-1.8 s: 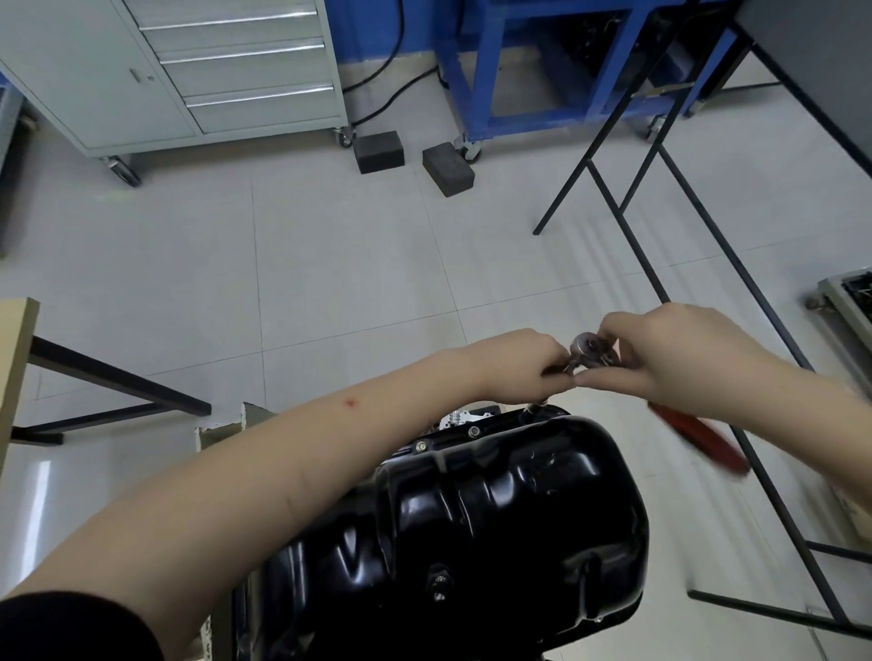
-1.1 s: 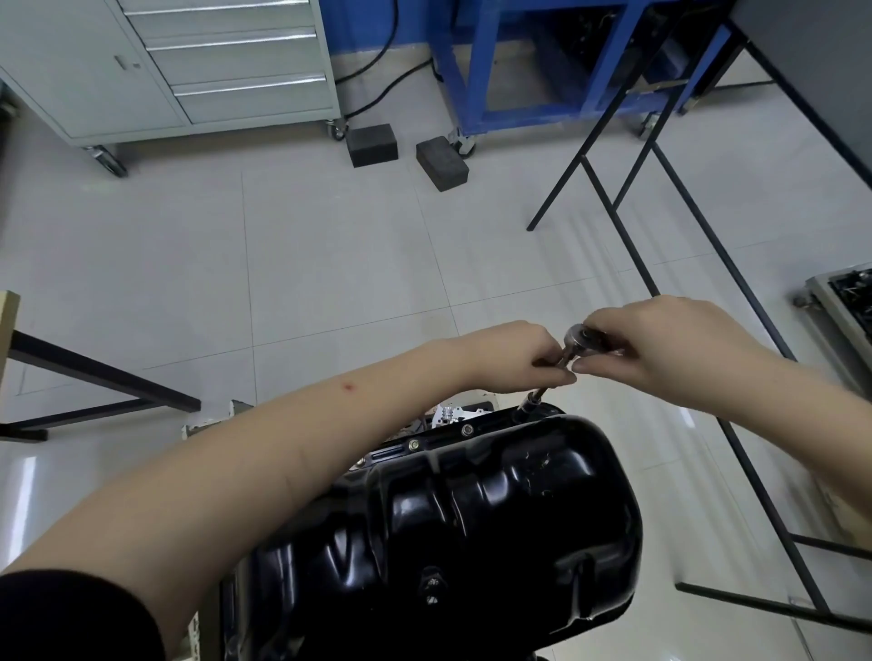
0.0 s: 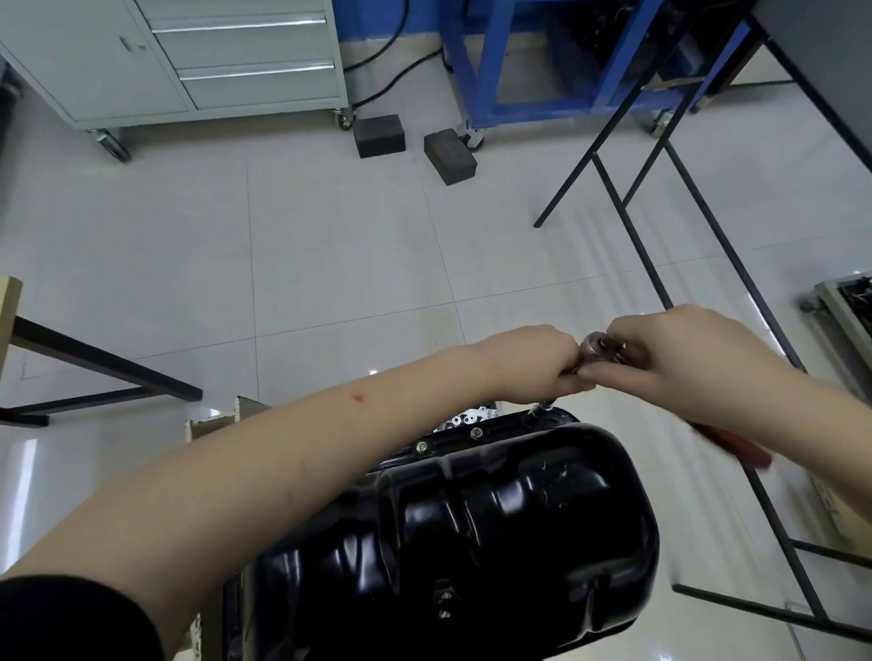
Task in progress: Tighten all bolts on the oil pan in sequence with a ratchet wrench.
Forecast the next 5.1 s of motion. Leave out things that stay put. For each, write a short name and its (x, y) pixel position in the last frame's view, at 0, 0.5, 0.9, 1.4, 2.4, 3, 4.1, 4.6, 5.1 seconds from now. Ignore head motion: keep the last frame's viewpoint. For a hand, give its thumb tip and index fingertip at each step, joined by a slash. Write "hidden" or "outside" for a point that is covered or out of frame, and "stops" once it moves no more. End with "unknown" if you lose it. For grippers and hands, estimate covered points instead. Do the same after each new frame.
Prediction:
red-handled ratchet wrench: (629, 360) (624, 366) (681, 417) (672, 421) (633, 354) (676, 424) (623, 350) (611, 363) (614, 366)
left hand: (588, 373)/(548, 377) (586, 380)/(543, 390) (589, 386)/(550, 391) (582, 380)/(551, 390) (530, 403)/(549, 409) (582, 384)/(551, 394) (577, 382)/(549, 389) (580, 385)/(545, 393) (579, 389)/(547, 398)
right hand: (575, 361)/(620, 365) (581, 378)/(628, 373) (573, 371)/(624, 368) (577, 367)/(628, 367) (590, 349)/(640, 366) (579, 363)/(635, 368) (595, 376)/(586, 358) (580, 387)/(580, 362) (589, 379)/(580, 359)

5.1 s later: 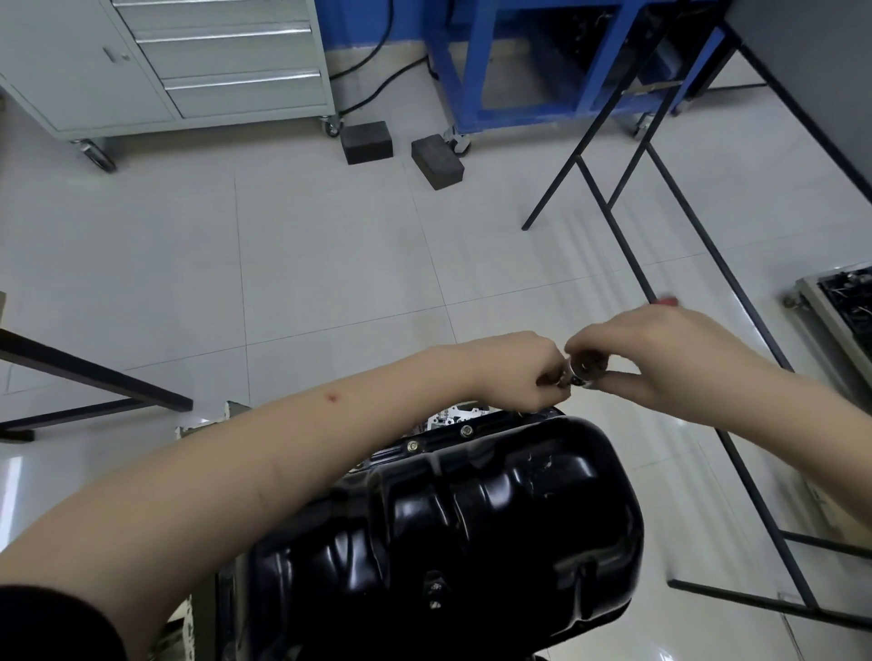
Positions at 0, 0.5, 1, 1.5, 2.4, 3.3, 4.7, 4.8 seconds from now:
red-handled ratchet wrench: (595, 360) (613, 306) (600, 308) (596, 366) (583, 367) (605, 369) (632, 444) (605, 380)
right hand: (572, 373)/(563, 354) (590, 387)/(572, 366) (583, 374)/(561, 366) (568, 384)/(560, 361) (572, 389)/(564, 368) (555, 381)/(585, 364) (548, 395)/(592, 365) (554, 384)/(592, 366)

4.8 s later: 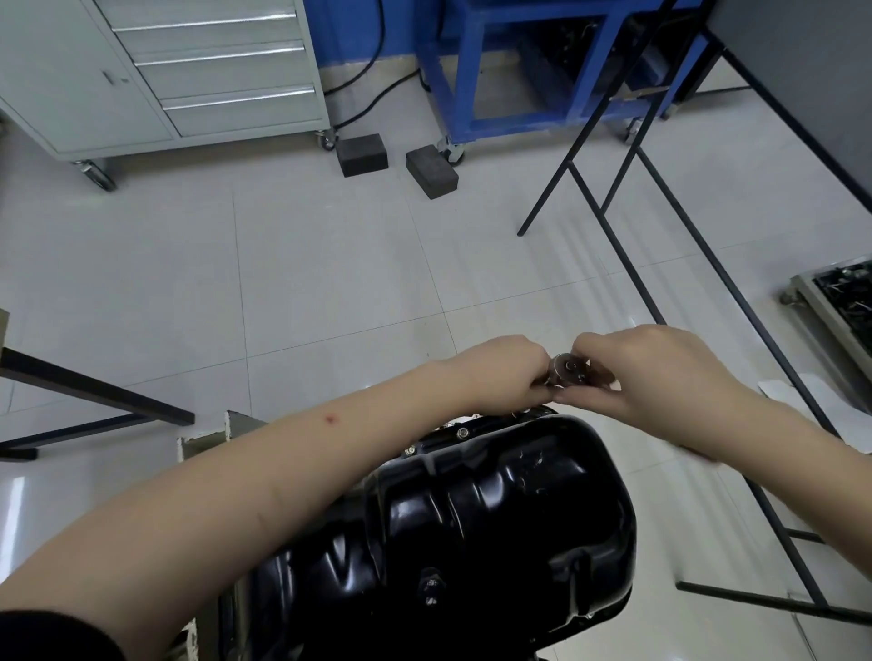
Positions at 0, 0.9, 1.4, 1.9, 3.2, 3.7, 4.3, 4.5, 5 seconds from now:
red-handled ratchet wrench: (593, 377) (629, 408) (636, 403) (593, 367) (603, 377) (602, 397) (604, 364) (574, 364) (572, 365)
chrome socket extension bar: (544, 382) (531, 390) (535, 390) (535, 377) (537, 389) (530, 394) (537, 376) (533, 380) (534, 384)
left hand: (552, 385)/(524, 392) (555, 375)/(521, 377) (563, 375)/(529, 376) (563, 386)/(533, 388) (608, 348)/(572, 375) (606, 315)/(573, 371) (544, 392)/(553, 376) (544, 386)/(527, 397) (553, 389)/(522, 403)
right hand: (543, 382)/(580, 364) (537, 365)/(576, 342) (547, 368)/(589, 351) (537, 372)/(561, 349) (563, 377)/(617, 406) (594, 402)/(600, 417) (569, 369)/(565, 361) (535, 377)/(550, 371) (533, 380)/(543, 353)

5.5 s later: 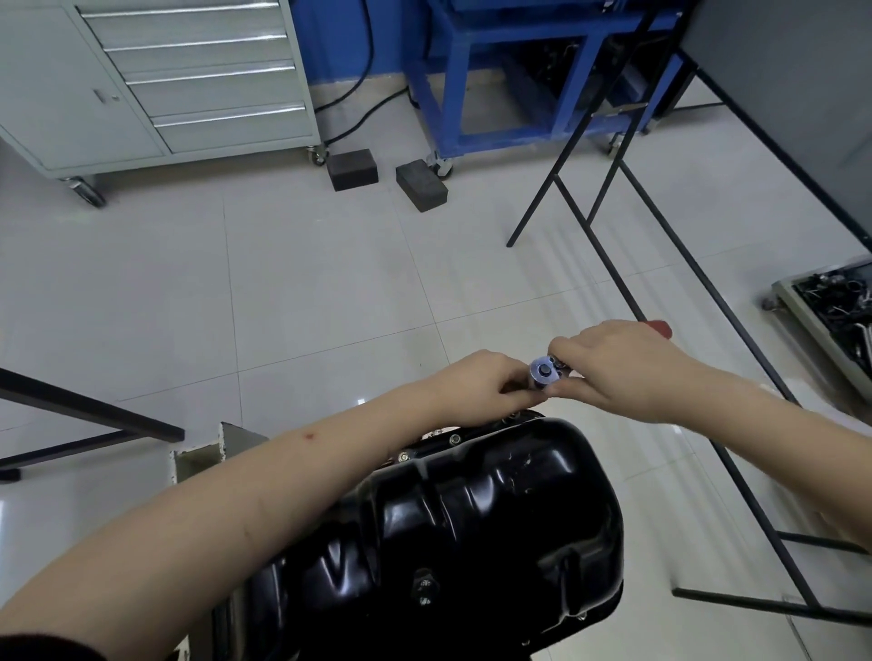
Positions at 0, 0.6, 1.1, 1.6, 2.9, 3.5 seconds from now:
red-handled ratchet wrench: (561, 365) (550, 369) (559, 375) (561, 383) (592, 415) (563, 408)
chrome socket extension bar: (527, 386) (523, 392) (530, 391) (524, 395) (410, 301) (411, 278)
left hand: (543, 390)/(518, 406) (540, 390)/(515, 405) (545, 392)/(522, 407) (532, 399)/(517, 412) (394, 317)/(320, 373) (432, 332)/(413, 410)
right hand: (533, 381)/(552, 361) (526, 388)/(518, 356) (544, 401)/(557, 378) (514, 382)/(528, 351) (535, 256)/(470, 270) (560, 237)/(557, 262)

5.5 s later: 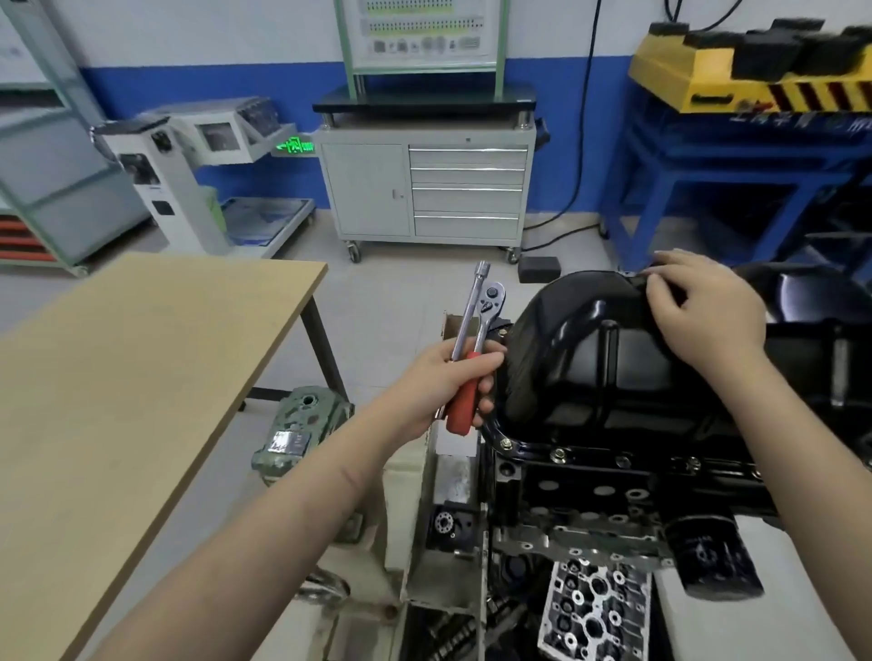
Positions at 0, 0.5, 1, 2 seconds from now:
red-handled ratchet wrench: (476, 360) hidden hidden (50, 536)
chrome socket extension bar: (467, 320) hidden hidden (45, 545)

